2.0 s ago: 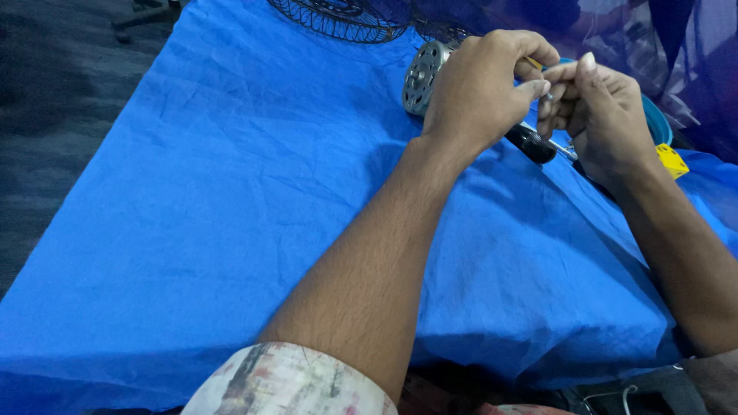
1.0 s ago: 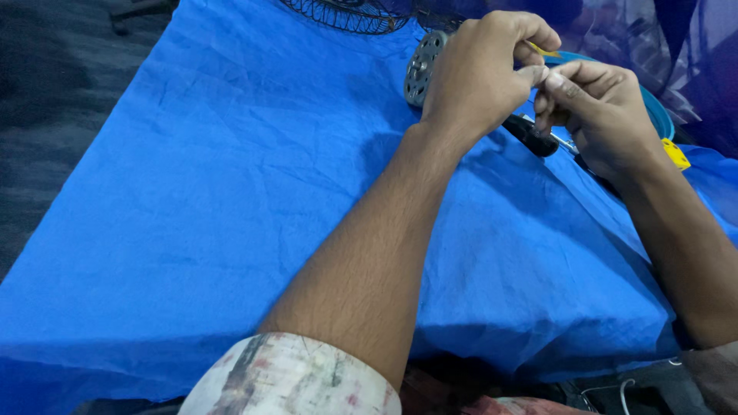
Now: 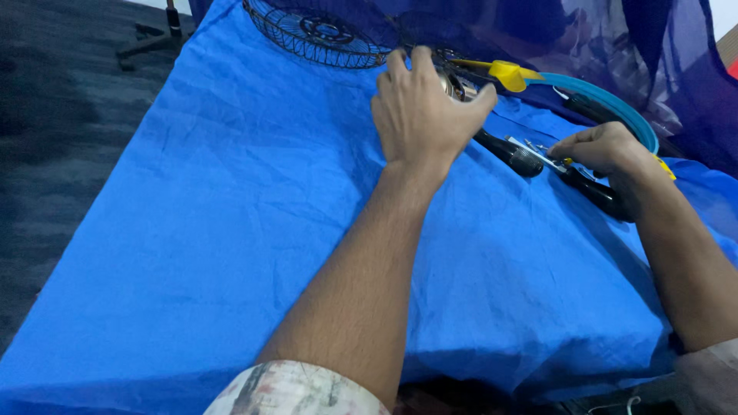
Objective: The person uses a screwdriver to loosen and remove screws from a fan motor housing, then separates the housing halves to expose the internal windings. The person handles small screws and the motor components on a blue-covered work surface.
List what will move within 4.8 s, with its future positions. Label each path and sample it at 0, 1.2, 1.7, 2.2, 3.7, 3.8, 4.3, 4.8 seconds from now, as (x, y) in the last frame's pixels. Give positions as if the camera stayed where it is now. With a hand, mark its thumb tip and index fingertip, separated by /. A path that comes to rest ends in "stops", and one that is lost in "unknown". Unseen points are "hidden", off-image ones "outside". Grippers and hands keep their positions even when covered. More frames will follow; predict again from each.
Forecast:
metal motor housing half (front cover): (464, 89) (465, 101) (465, 102) (463, 102) (462, 113) (462, 112) (468, 115) (493, 116)
metal motor housing half (perforated rear cover): (444, 84) (437, 87) (436, 87) (438, 91) (433, 87) (432, 87) (428, 87) (421, 89)
copper-wound stator with rotor shaft: (454, 86) (448, 97) (447, 97) (446, 96) (446, 110) (445, 114) (446, 107) (436, 92)
left hand: (488, 88)/(427, 57) (473, 120)/(430, 59) (471, 119)/(430, 60) (470, 119)/(441, 66) (452, 87)/(422, 66) (451, 86)/(423, 66) (446, 78)/(431, 35) (448, 110)/(439, 63)
right hand: (552, 155)/(554, 152) (462, 165)/(480, 81) (461, 164)/(474, 85) (463, 149)/(468, 78) (443, 148)/(461, 89) (443, 147)/(462, 88) (451, 150)/(470, 94) (491, 157)/(488, 92)

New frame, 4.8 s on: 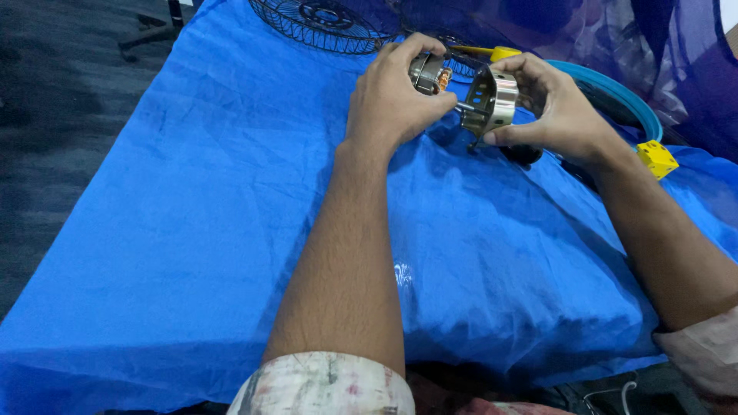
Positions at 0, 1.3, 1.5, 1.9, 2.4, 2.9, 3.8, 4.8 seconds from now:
metal motor housing half (front cover): (492, 101) (514, 87) (509, 89) (494, 102) (501, 95) stops
metal motor housing half (perforated rear cover): (417, 69) (392, 65) (400, 72) (401, 74) (408, 74) (425, 79) (445, 84) (480, 64)
copper-wound stator with rotor shaft: (435, 77) (420, 70) (422, 60) (424, 55) (433, 65) (449, 92) (458, 99) (488, 89)
left hand: (446, 96)/(438, 48) (414, 45)/(372, 40) (414, 39)/(382, 45) (421, 41)/(398, 45) (431, 62)/(405, 47) (454, 91)/(434, 43) (460, 117)/(467, 64) (481, 46)/(459, 59)
right hand: (490, 145)/(488, 78) (507, 100)/(532, 75) (499, 99)/(523, 81) (489, 110)/(514, 99) (541, 69)/(532, 76) (494, 110)/(486, 90) (459, 124)/(455, 142) (485, 107)/(483, 112)

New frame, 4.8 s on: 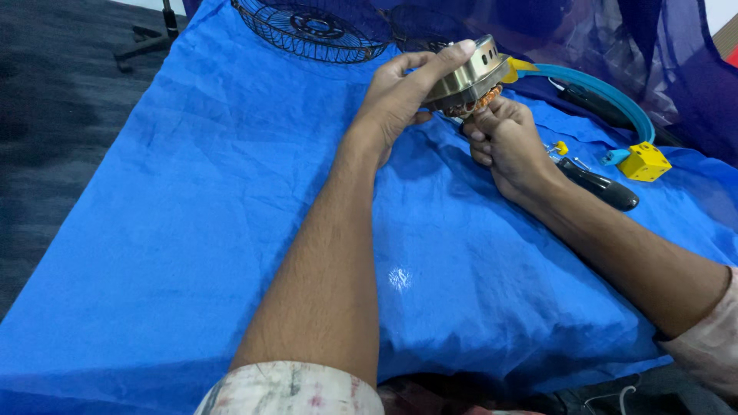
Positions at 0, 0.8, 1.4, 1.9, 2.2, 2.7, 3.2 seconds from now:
metal motor housing half (perforated rear cover): (464, 69) (441, 79) (448, 78) (407, 69) (403, 70) (405, 72) (420, 77)
copper-wound stator with rotor shaft: (474, 93) (451, 113) (461, 104) (458, 99) (467, 92) (471, 102) (472, 104)
left hand: (461, 52)/(445, 65) (475, 87)/(441, 47) (463, 91)/(438, 50) (423, 44)/(421, 65) (384, 25)/(412, 45) (393, 49)/(411, 59) (412, 67)/(420, 78)
right hand: (473, 111)/(471, 116) (456, 126)/(449, 124) (463, 120)/(453, 122) (470, 115)/(462, 123) (476, 111)/(477, 120) (489, 111)/(488, 132) (497, 107)/(503, 99)

